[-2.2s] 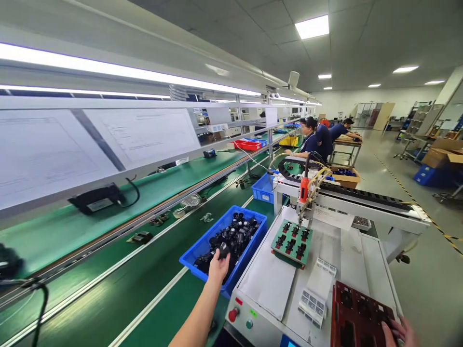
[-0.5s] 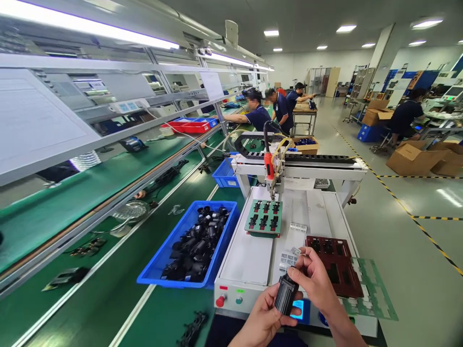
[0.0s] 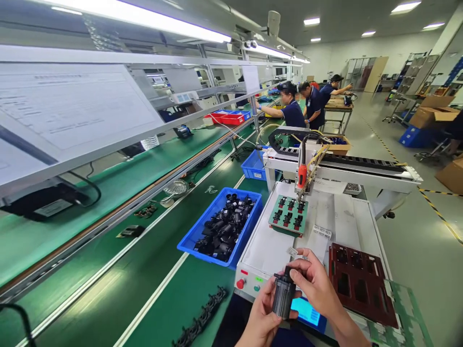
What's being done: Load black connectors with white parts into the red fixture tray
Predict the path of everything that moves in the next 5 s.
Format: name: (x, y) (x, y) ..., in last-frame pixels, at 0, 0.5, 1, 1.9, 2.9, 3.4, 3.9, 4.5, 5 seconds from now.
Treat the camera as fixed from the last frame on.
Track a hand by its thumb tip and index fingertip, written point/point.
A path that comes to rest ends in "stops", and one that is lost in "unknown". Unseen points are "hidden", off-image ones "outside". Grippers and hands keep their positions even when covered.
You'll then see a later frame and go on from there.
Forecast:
black connector housing: (283, 294) (277, 278) (280, 276) (282, 278) (263, 261) hidden hidden hidden hidden
strip of silver labels: (317, 245) (317, 245) (317, 245) (317, 245) (317, 245) (317, 245) (317, 256) stops
left hand: (283, 316)/(284, 275) (281, 292)/(274, 266) (279, 291)/(279, 263) (277, 288)/(279, 271) (258, 264)/(268, 257) (257, 210)/(259, 212) (312, 266)/(315, 259) (314, 257)/(313, 263) (313, 255)/(309, 261)
right hand: (293, 269)/(295, 253) (286, 279)/(289, 293) (285, 280)/(289, 295) (276, 290)/(281, 271) (298, 275)/(296, 281) unknown

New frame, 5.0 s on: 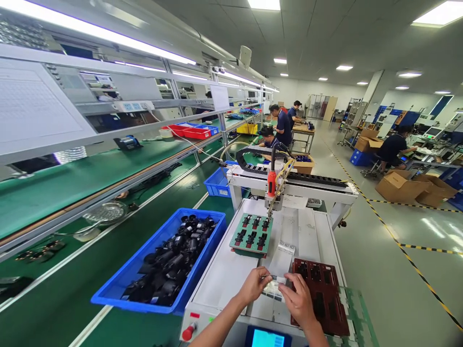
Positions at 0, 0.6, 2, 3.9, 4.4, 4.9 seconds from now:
black connector housing: (302, 271) (300, 273) (277, 290) hidden hidden hidden
black connector housing: (315, 274) (315, 274) (315, 274) hidden (283, 303) (266, 297)
left hand: (274, 275)/(271, 283) (270, 273)/(270, 275) (283, 309)/(277, 278) (253, 271)/(251, 267) (278, 320)/(289, 307) (265, 314)/(267, 285)
right hand: (283, 287)/(278, 286) (297, 275)/(302, 260) (283, 292)/(295, 264) unknown

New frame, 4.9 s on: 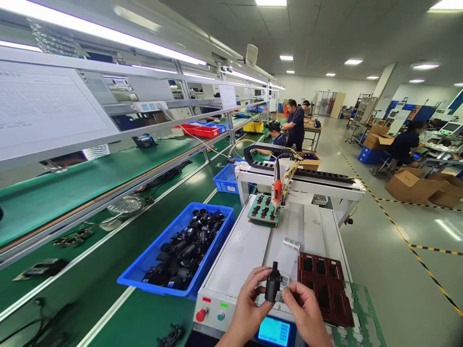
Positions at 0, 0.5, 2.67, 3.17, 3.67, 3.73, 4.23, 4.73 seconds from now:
bunch of small black connectors: hidden hidden outside (228, 341) (318, 289) (324, 291) (322, 278) (320, 266)
left hand: (272, 299)/(274, 273) (269, 299)/(274, 273) outside unknown
right hand: (284, 289)/(285, 304) (274, 290)/(276, 303) unknown

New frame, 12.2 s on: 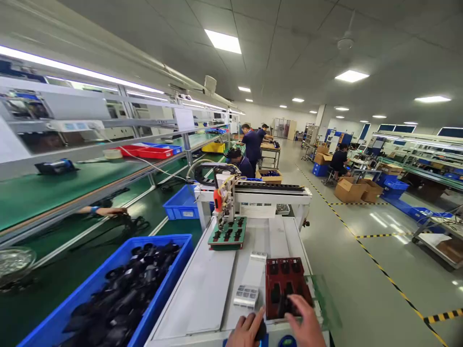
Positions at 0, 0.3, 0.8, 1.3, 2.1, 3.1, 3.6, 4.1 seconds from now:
green slotted cover plate: (323, 303) (323, 303) (323, 303) (323, 303) (323, 297) (284, 274) (278, 262) (281, 267)
small black connector: (289, 305) (301, 288) (301, 288) (301, 288) (301, 288) hidden hidden hidden
right hand: (285, 315)/(283, 299) (309, 291)/(304, 280) (309, 296)/(301, 288) (297, 294)/(291, 284) (328, 277)/(332, 293) (290, 252)/(293, 246) (285, 250)/(289, 240) unknown

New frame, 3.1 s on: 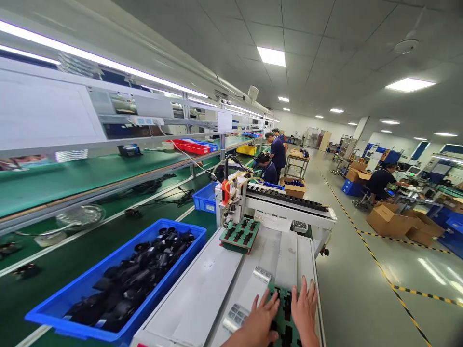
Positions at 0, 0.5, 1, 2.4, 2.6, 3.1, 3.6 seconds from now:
green slotted cover plate: (285, 318) (280, 298) (282, 308) (283, 324) stops
left hand: (276, 337)/(281, 301) (282, 320)/(286, 301) (276, 335)/(283, 310) (233, 311)/(232, 301) (233, 308)/(231, 303) (233, 311)/(234, 295) (236, 311)/(239, 308)
right hand: (297, 291)/(303, 283) (292, 285)/(300, 273) unknown

